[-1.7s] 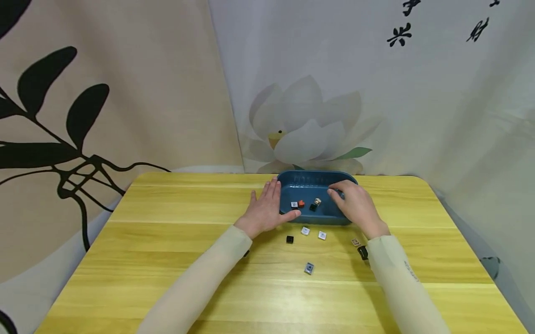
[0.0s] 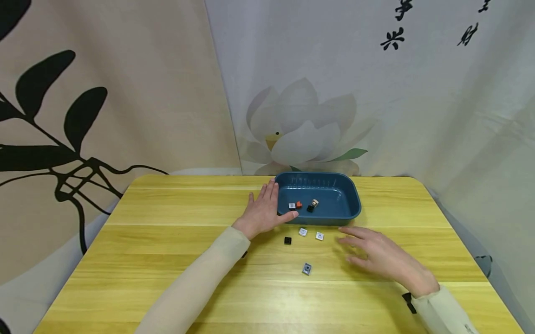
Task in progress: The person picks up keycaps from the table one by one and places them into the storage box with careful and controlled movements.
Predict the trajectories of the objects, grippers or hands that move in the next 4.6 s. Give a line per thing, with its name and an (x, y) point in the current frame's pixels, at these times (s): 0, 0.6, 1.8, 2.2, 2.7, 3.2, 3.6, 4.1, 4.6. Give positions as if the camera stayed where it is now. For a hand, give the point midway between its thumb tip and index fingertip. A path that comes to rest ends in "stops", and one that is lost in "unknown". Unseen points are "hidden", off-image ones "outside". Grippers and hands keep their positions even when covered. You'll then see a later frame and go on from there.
tan keycap: hidden hidden (346, 212) (339, 197) (334, 200) (328, 203) (324, 205) stops
right hand: (336, 250) (340, 247) (337, 213) (331, 197) (323, 195) (324, 195) (323, 191) (321, 197) (311, 219)

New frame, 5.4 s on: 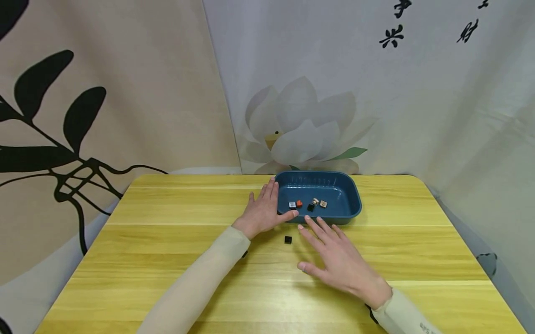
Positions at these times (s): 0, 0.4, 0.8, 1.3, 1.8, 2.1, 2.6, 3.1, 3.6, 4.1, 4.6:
gray keycap: (308, 267) (308, 267) (308, 267) (308, 268) (308, 267) (311, 262) (317, 243) (328, 222) (333, 203) (334, 194) (336, 192)
right hand: (294, 244) (289, 256) (292, 262) (296, 269) (299, 269) (302, 263) (308, 244) (318, 223) (324, 204) (325, 194) (328, 192)

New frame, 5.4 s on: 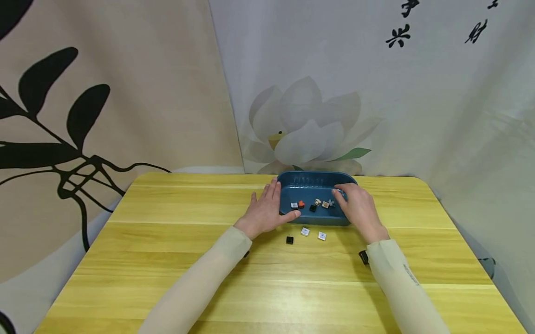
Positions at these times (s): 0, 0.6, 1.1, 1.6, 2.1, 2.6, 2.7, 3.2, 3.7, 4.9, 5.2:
black keycap: (290, 239) (290, 239) (290, 239) (290, 239) (290, 239) hidden hidden hidden hidden (331, 229) (336, 224)
right hand: (329, 190) (328, 203) (313, 217) (293, 232) (275, 241) (276, 243) (277, 243) (285, 249) (292, 245) (321, 232) (325, 227)

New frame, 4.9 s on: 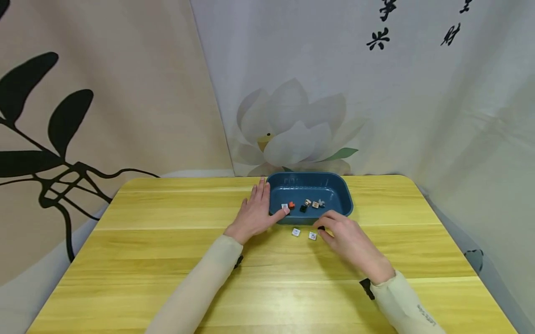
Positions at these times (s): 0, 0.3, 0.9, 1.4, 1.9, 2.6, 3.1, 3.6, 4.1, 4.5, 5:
black keycap: (321, 228) (325, 223) (326, 211) (322, 199) (313, 198) (309, 204) (305, 209) stops
right hand: (311, 232) (315, 226) (317, 213) (312, 201) (305, 199) (299, 197) (304, 203) (301, 226) (296, 240) (293, 246) (297, 244)

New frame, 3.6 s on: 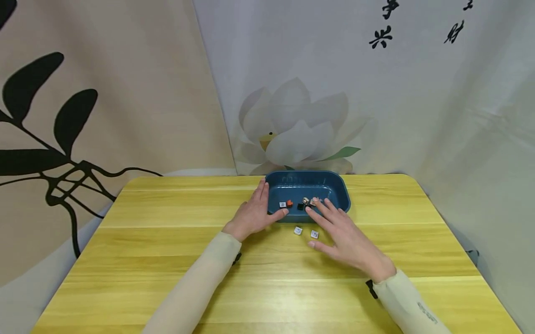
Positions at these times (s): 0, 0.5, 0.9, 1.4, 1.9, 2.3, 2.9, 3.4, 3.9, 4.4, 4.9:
white keycap: (314, 235) (314, 235) hidden hidden hidden hidden hidden hidden hidden (322, 221) (325, 207)
right hand: (303, 225) (298, 238) (294, 244) (299, 243) (303, 244) (307, 244) (309, 245) (310, 244) (310, 234) (313, 222) (317, 208)

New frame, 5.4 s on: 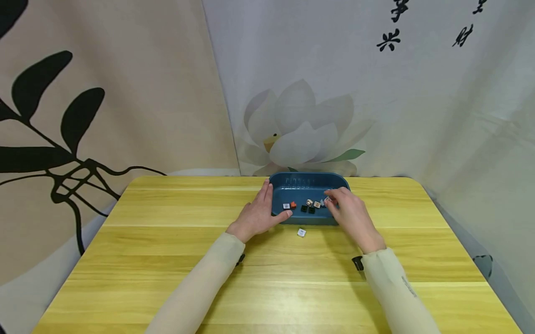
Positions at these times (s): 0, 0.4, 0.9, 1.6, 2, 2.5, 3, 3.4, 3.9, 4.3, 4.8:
white keycap: (327, 199) (323, 201) (323, 201) (324, 212) stops
white keycap: (301, 232) (301, 232) (301, 232) (301, 232) (301, 232) hidden hidden hidden hidden (303, 239) (307, 241)
right hand: (319, 199) (318, 199) (317, 199) (310, 203) (299, 225) (291, 243) (284, 248) (285, 242) (293, 241) (298, 242) (300, 243)

